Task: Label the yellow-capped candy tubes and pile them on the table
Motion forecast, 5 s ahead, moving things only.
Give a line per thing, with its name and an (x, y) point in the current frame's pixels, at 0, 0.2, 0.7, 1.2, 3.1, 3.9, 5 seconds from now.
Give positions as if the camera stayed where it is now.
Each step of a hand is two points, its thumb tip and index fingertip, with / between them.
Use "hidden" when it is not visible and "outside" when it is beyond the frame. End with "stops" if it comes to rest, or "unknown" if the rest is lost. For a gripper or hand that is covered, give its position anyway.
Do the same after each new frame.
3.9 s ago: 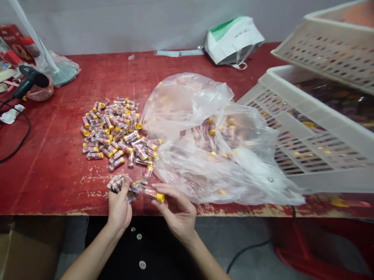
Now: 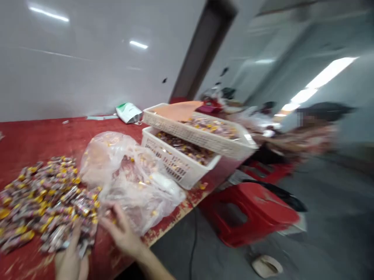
stack of printed label sleeves: (71, 236) (82, 229) (81, 232) hidden (69, 238) (71, 251) (62, 229)
yellow-capped candy tube: (106, 213) (118, 219) (110, 225) (99, 227) (87, 209) (91, 238) hidden
right hand: (104, 220)/(104, 206) (116, 224)/(116, 207) (113, 231)/(107, 219) (111, 226)/(106, 218) (88, 219)/(88, 218) (105, 245)/(93, 229) (117, 180)/(113, 177)

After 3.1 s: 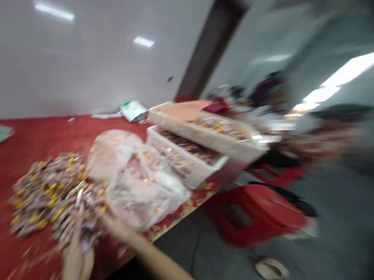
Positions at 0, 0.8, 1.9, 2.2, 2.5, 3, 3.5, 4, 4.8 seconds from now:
stack of printed label sleeves: (79, 232) (81, 243) (71, 224) (70, 238) (73, 250) (78, 243) (70, 253) (82, 252) (75, 252)
yellow-capped candy tube: (96, 205) (100, 233) hidden hidden hidden hidden hidden hidden hidden
yellow-capped candy tube: hidden hidden hidden hidden hidden (128, 196) (101, 231) (102, 234) (106, 230)
left hand: (88, 214)/(87, 208) (90, 226)/(86, 224) (83, 210)/(80, 208) (77, 227)/(76, 219) (83, 234)/(80, 231) (85, 226)/(79, 227) (74, 228)/(75, 228) (85, 230)/(88, 230) (82, 230)/(82, 237)
right hand: (97, 214)/(97, 214) (113, 240)/(103, 224) (123, 178)/(119, 176) unknown

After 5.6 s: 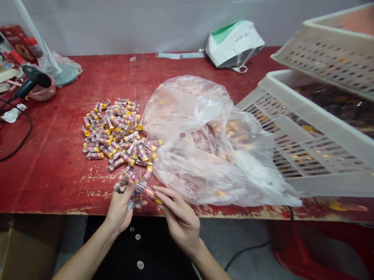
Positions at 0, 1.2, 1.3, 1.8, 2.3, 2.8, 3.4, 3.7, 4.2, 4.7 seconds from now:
stack of printed label sleeves: (126, 189) (109, 167) (115, 178) (132, 183) (134, 188) (122, 188) (121, 190) (117, 189) (125, 193) (127, 191)
yellow-capped candy tube: hidden hidden hidden hidden (224, 141) (163, 175) (150, 191) (162, 187) (153, 197) (144, 197)
left hand: (136, 180)/(135, 182) (117, 162)/(117, 157) (122, 175)/(121, 167) (141, 177)/(139, 172) (142, 180)/(141, 177) (130, 177)/(126, 181) (130, 182)/(124, 181) (125, 178)/(120, 179) (131, 184)/(129, 183) (137, 187)/(135, 184)
right hand: (162, 205)/(156, 194) (191, 129)/(185, 126) (177, 143)/(178, 135) (192, 179)/(181, 171) (220, 148)/(218, 143) (150, 174)/(148, 168) (136, 186)/(139, 192) (163, 186)/(158, 176) (156, 205)/(164, 200) (153, 211)/(151, 200)

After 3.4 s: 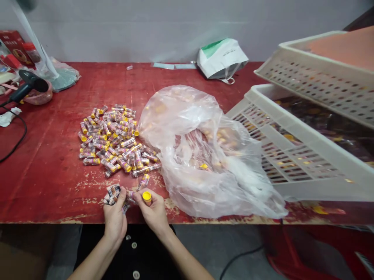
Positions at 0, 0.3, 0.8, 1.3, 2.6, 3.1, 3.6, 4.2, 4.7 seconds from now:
stack of printed label sleeves: (117, 197) (114, 196) (122, 200) (124, 199) (129, 199) (126, 194) (127, 180) (121, 188) (116, 187)
yellow-capped candy tube: (147, 198) (159, 194) (150, 205) (141, 205) hidden hidden hidden hidden hidden
yellow-capped candy tube: hidden hidden hidden hidden hidden hidden (171, 179) (158, 187) (148, 199)
left hand: (127, 189)/(121, 188) (122, 185)/(117, 185) (129, 191)/(126, 189) (135, 194)/(132, 190) (138, 189)/(135, 188) (135, 186)/(130, 187) (138, 175)/(131, 172) (129, 179)/(125, 175) (127, 175)/(120, 171)
right hand: (133, 192)/(136, 199) (160, 193)/(155, 183) (153, 212)/(161, 207) (150, 219)/(148, 207) unknown

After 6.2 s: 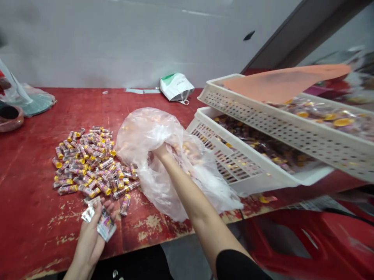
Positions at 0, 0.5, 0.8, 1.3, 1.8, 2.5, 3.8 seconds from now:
stack of printed label sleeves: (99, 219) (108, 209) (107, 214) (101, 214) (101, 217) (102, 218) (106, 221)
yellow-capped candy tube: hidden (130, 214) (135, 210) (136, 209) (139, 210) (141, 225) (126, 228)
left hand: (103, 204)/(103, 197) (115, 193)/(117, 190) (113, 199)/(110, 195) (113, 202)/(107, 201) (111, 202)/(105, 198) (114, 206)/(107, 198) (118, 215)/(113, 208)

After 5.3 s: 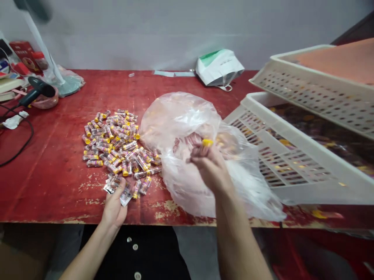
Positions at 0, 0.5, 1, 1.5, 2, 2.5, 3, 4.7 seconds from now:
stack of printed label sleeves: (117, 190) (119, 190) (124, 193) (123, 192) (122, 193) (122, 194) (122, 196) (124, 189)
yellow-capped candy tube: (203, 149) (151, 178) (156, 189) (147, 199) (157, 197) (149, 203) (148, 199) hidden
left hand: (126, 179)/(122, 178) (126, 178)/(124, 178) (132, 179)/(132, 178) (134, 184)/(129, 179) (131, 180)/(130, 181) (134, 185)/(130, 184) (137, 189)/(132, 183) (133, 183)/(128, 179)
right hand: (185, 152)/(181, 148) (147, 177)/(142, 181) (153, 194)/(159, 182) (157, 215)/(152, 205) (161, 210)/(163, 196) (160, 219)/(154, 205) (162, 215)/(157, 203) (181, 139)/(182, 139)

